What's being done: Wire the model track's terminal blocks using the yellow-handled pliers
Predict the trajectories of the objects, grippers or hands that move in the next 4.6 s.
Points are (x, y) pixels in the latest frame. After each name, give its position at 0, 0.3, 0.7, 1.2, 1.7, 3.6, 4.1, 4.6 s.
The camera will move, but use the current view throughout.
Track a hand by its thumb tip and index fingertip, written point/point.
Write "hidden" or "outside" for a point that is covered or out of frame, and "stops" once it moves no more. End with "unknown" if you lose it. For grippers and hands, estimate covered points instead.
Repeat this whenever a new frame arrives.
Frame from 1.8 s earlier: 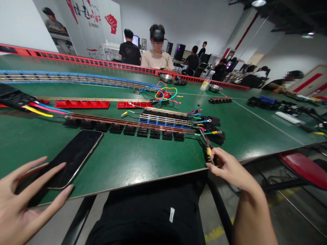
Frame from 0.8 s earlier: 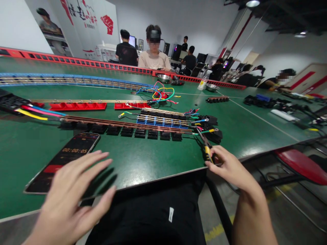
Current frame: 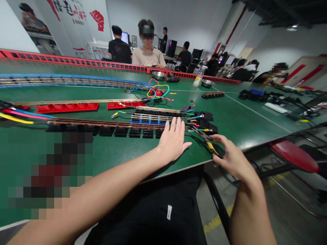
yellow-handled pliers: (211, 144) (212, 145) (213, 145) (210, 149) (205, 152) (205, 145) (206, 145) (205, 141)
right hand: (214, 154)/(210, 138) (217, 154)/(211, 139) (217, 154)/(212, 139) (212, 160)/(208, 147) (203, 148)/(206, 145) (205, 143)/(202, 146) (207, 142)/(204, 146) (207, 135)/(201, 140)

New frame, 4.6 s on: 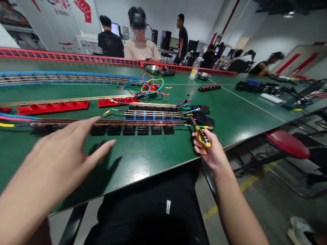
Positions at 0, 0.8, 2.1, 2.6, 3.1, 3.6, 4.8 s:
yellow-handled pliers: (201, 135) (196, 133) (195, 131) (201, 132) (201, 130) (200, 128) (192, 129)
left hand: (120, 140)/(113, 116) (171, 124)/(164, 111) stops
right hand: (202, 129)/(198, 134) (194, 131)/(196, 132) (192, 136)/(189, 126) (208, 126)/(201, 130) (211, 122)/(201, 129) (209, 120)/(200, 126) (188, 137)/(194, 128)

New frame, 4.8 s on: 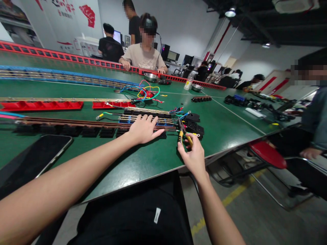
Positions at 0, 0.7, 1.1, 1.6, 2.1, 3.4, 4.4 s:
yellow-handled pliers: (183, 135) (184, 135) (183, 135) (188, 137) (191, 135) (200, 142) (196, 142)
right hand: (179, 143)/(185, 135) (181, 144)/(183, 139) (180, 145)/(183, 135) (188, 139)/(185, 131) (196, 133)/(192, 129) (212, 135)/(195, 135) (194, 151)/(195, 140)

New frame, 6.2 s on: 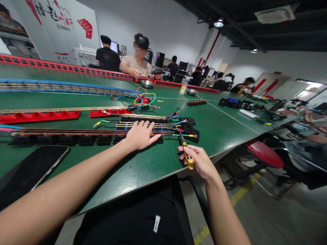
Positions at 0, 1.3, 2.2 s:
right hand: (183, 147)/(179, 150) (189, 139)/(183, 145) (182, 142)/(179, 144)

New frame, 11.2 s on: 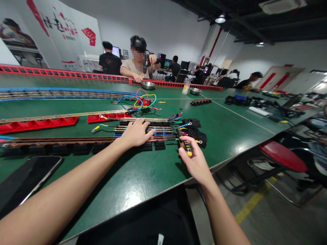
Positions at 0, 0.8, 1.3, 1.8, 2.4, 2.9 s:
yellow-handled pliers: hidden (187, 131) (185, 126) (185, 127) (178, 125) (176, 126)

